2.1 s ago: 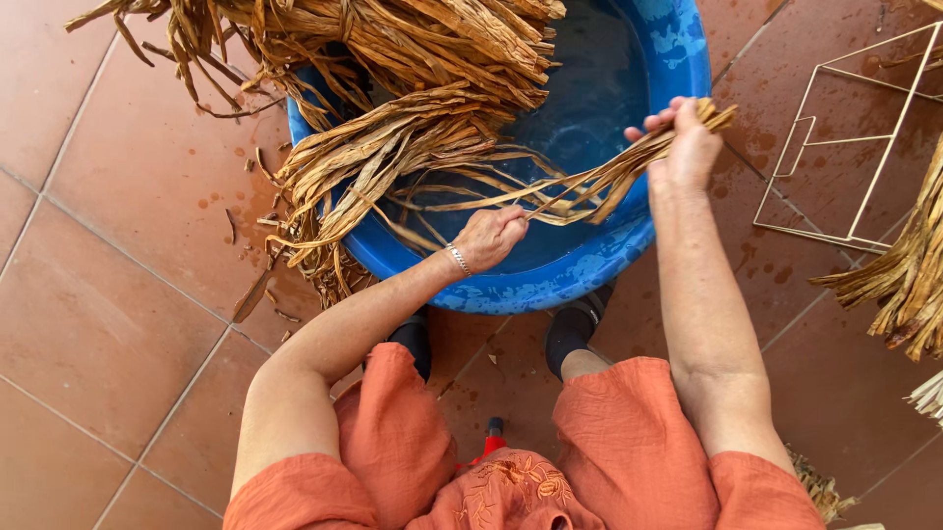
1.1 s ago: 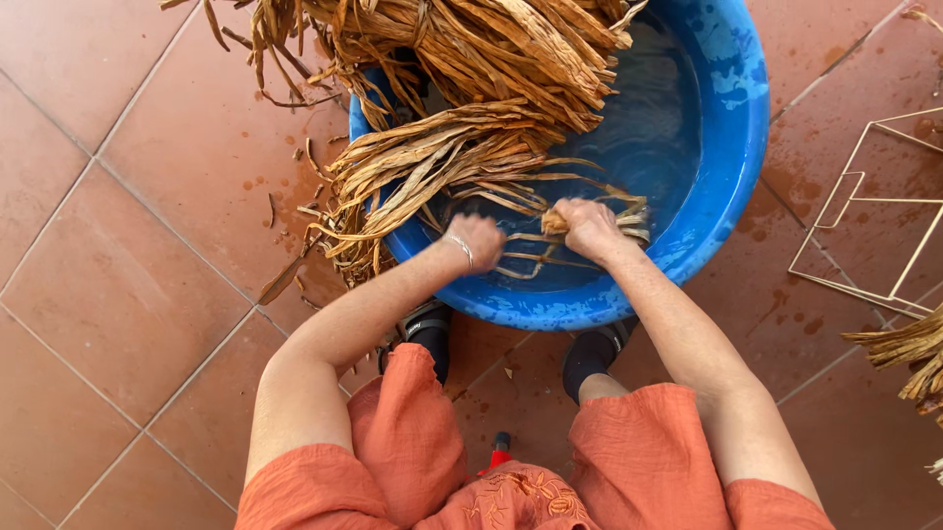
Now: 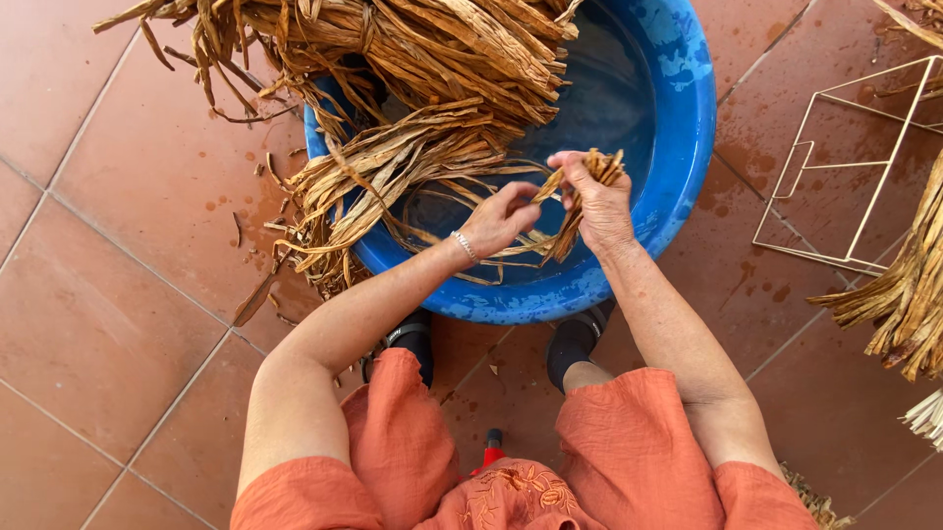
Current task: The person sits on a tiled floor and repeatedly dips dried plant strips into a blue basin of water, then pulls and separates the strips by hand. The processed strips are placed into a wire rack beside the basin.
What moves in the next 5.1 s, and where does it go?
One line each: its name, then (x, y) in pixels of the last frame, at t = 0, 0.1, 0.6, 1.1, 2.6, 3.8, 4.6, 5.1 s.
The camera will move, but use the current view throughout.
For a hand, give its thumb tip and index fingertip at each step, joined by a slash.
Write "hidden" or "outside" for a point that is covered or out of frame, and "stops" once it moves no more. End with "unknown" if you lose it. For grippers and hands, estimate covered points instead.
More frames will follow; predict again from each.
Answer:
bunch of wet brown plant strips: (569, 224) (567, 228) (569, 222) (639, 164) (562, 224) (642, 182) (594, 212) (566, 239)
left hand: (536, 209)/(535, 200) (545, 193)/(548, 193) (561, 175)/(565, 197) (556, 206)/(557, 228) (466, 142)/(464, 145) (517, 243)/(516, 258) (454, 227)/(448, 228) (446, 144)/(440, 143)
right hand: (571, 157)/(562, 154) (561, 164)/(553, 161) (582, 136)/(573, 145) (726, 69)/(713, 80) (542, 169)/(546, 159) (735, 105)/(718, 111) (540, 226)/(524, 215) (538, 177)/(533, 176)

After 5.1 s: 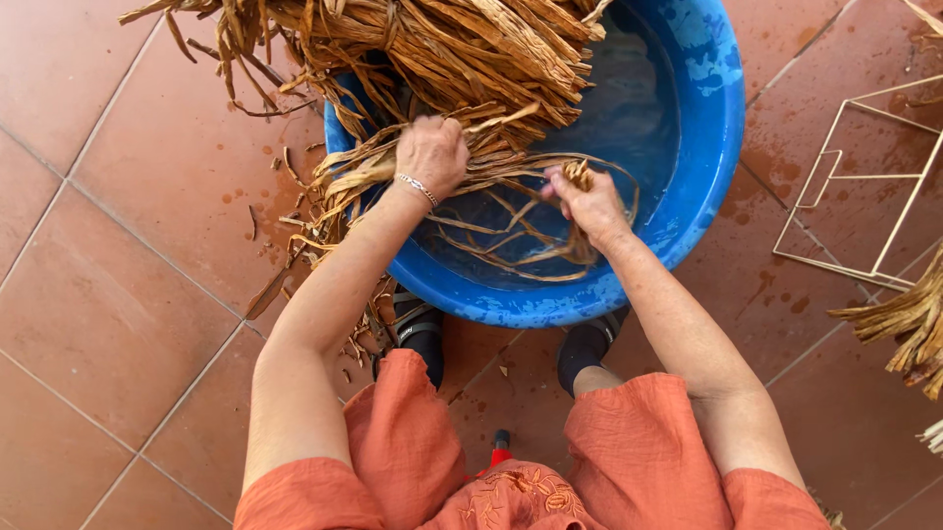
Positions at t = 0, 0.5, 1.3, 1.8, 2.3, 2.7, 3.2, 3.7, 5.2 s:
bunch of wet brown plant strips: (579, 240) (574, 229) (621, 191) (660, 180) (679, 177) (683, 173) (608, 183) (629, 209) (584, 237)
left hand: (462, 141)/(456, 141) (549, 203)/(550, 199) (583, 185)/(573, 193) (577, 207)/(574, 215) (522, 249)/(517, 255) (447, 266)/(445, 269) (435, 245)/(434, 231) (465, 204)/(461, 198) (586, 183)/(585, 189)
right hand: (553, 177)/(548, 176) (574, 166)/(567, 162) (665, 106)/(654, 114) (732, 81)/(722, 89) (779, 86)/(773, 89) (800, 88)/(794, 90) (665, 117)/(662, 115) (552, 228)/(537, 215) (599, 160)/(591, 163)

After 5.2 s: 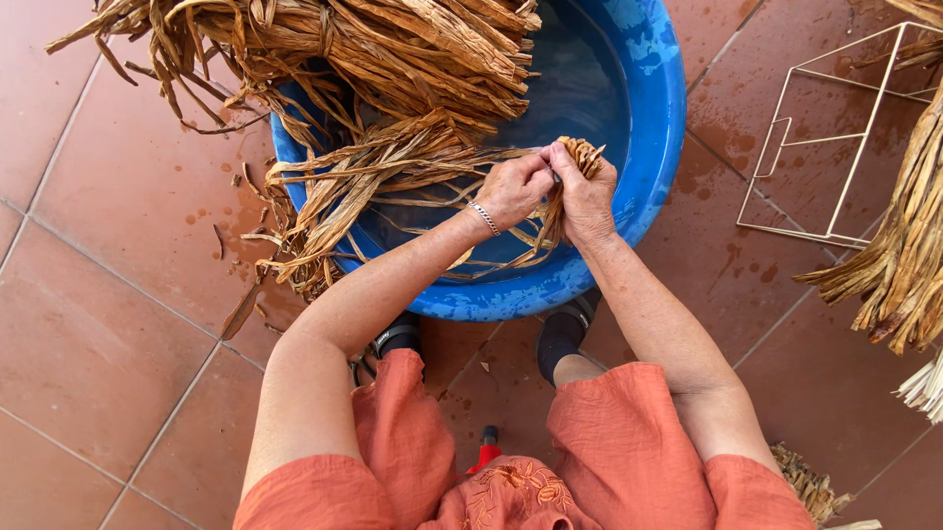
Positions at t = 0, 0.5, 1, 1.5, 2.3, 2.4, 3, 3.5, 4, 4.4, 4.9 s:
bunch of wet brown plant strips: (551, 224) (613, 167) (642, 156) (635, 153) (551, 227) (549, 225) (564, 210) (623, 173) (583, 173) (590, 196) (575, 202)
left hand: (549, 170)/(549, 177) (546, 202)/(547, 210) (502, 250)/(501, 251) (434, 246)/(434, 238) (471, 184)/(473, 186) (488, 193)/(496, 195) (529, 195)/(532, 204) (501, 230)/(500, 236) (436, 256)/(441, 240) (411, 164)/(411, 157) (412, 160)/(410, 152)
right hand: (557, 146)/(550, 149) (680, 73)/(671, 81) (778, 68)/(760, 76) (761, 64)/(744, 77) (515, 173)/(518, 166) (523, 170)/(522, 157) (577, 133)/(570, 141) (719, 85)/(702, 95) (626, 107)/(628, 107) (527, 230)/(509, 222) (501, 176)/(503, 179)

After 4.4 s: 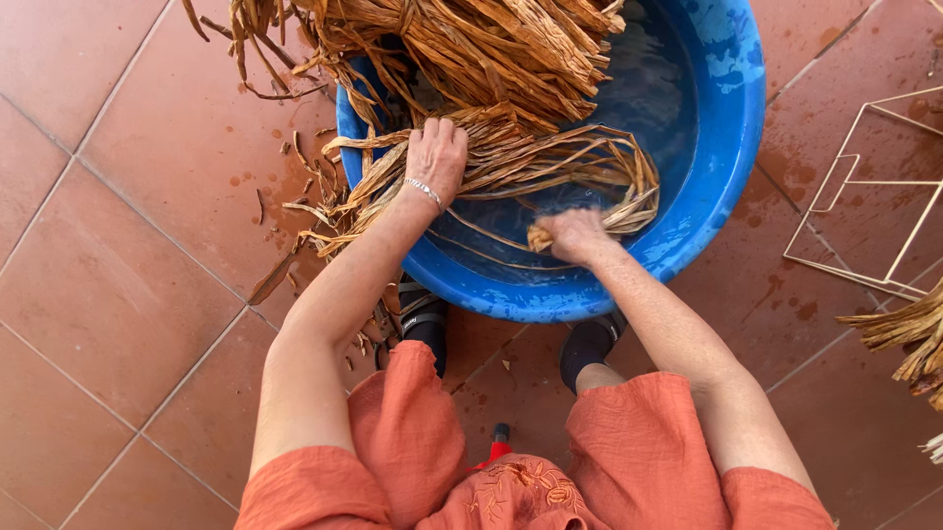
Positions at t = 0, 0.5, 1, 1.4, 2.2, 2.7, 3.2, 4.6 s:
bunch of wet brown plant strips: (631, 209) (619, 214) (576, 233) (596, 218) (686, 182) (688, 177) (635, 211) (589, 233)
left hand: (456, 155)/(457, 148) (458, 151)/(458, 143) (546, 189)/(550, 193) (564, 199)/(565, 216) (527, 241)/(525, 246) (483, 235)/(480, 232) (467, 204)/(468, 202) (547, 206)/(545, 196)
right hand: (561, 235)/(544, 224) (547, 179)/(549, 181) (569, 169)/(563, 165) (613, 152)/(605, 157) (818, 107)/(801, 114) (843, 111)/(825, 123) (561, 237)/(545, 225) (591, 163)/(588, 157)

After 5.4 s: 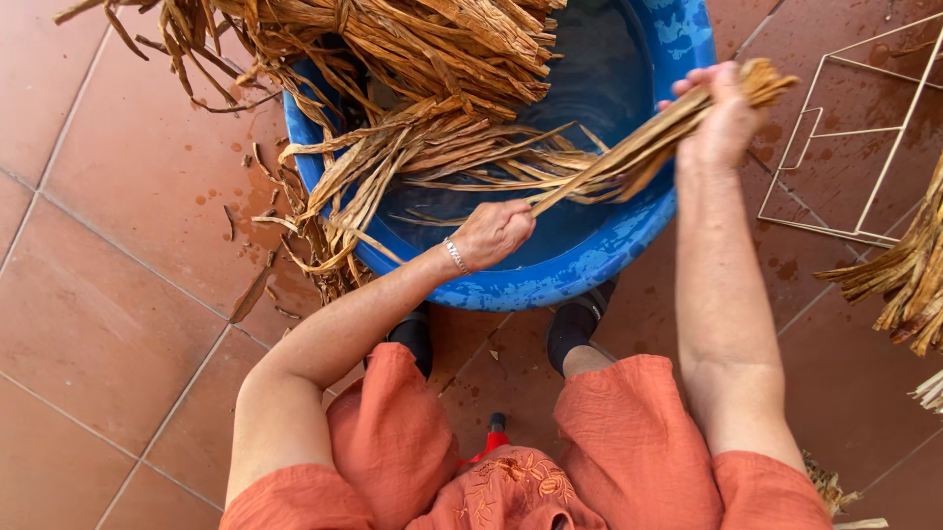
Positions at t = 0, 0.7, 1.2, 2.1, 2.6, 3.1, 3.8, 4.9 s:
bunch of wet brown plant strips: (634, 155) (668, 144) (610, 190) (550, 223) (553, 199) (639, 148) (680, 135) (564, 223)
left hand: (526, 215)/(525, 232) (444, 223)/(445, 222) (426, 163)/(426, 158) (519, 193)/(523, 186) (534, 177)/(539, 193) (520, 212)/(519, 233) (450, 221)/(447, 223) (443, 161)/(439, 164)
right hand: (725, 62)/(706, 75) (843, 54)/(813, 67) (534, 225)/(516, 218) (534, 156)/(536, 149) (562, 130)/(552, 139) (730, 53)/(720, 62) (853, 60)/(833, 59) (523, 162)/(527, 160)

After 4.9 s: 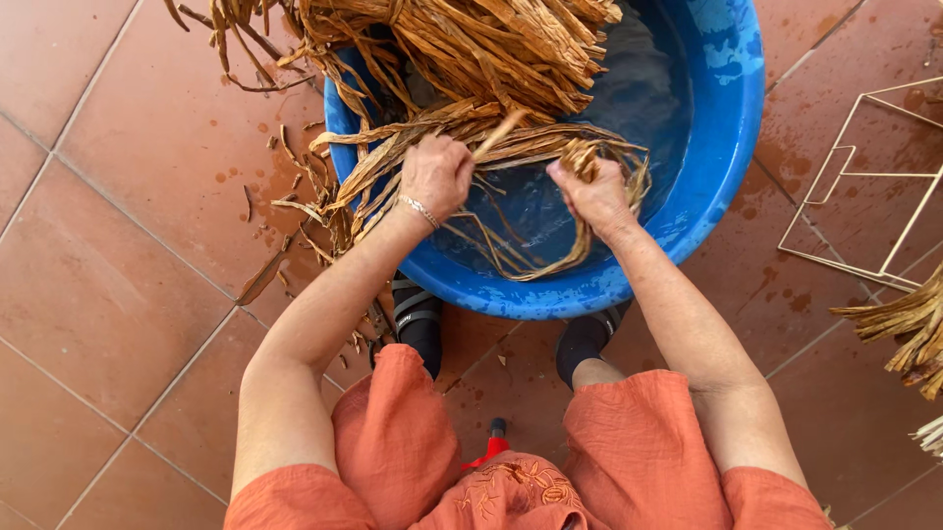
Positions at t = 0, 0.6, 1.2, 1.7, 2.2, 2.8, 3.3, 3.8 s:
bunch of wet brown plant strips: (582, 236) (565, 231) (624, 192) (706, 169) (588, 154) (639, 173) (591, 148) (567, 88)
left hand: (468, 163)/(463, 165) (547, 183)/(550, 183) (553, 211)/(553, 222) (509, 234)/(507, 237) (455, 219)/(456, 209) (461, 233)/(455, 207) (603, 204)/(606, 68) (609, 121)/(607, 109)
right hand: (547, 171)/(552, 170) (559, 169)/(556, 159) (680, 113)/(671, 122) (870, 117)/(848, 118) (618, 148)/(633, 138) (564, 202)/(558, 188) (589, 109)/(577, 95) (622, 81)/outside

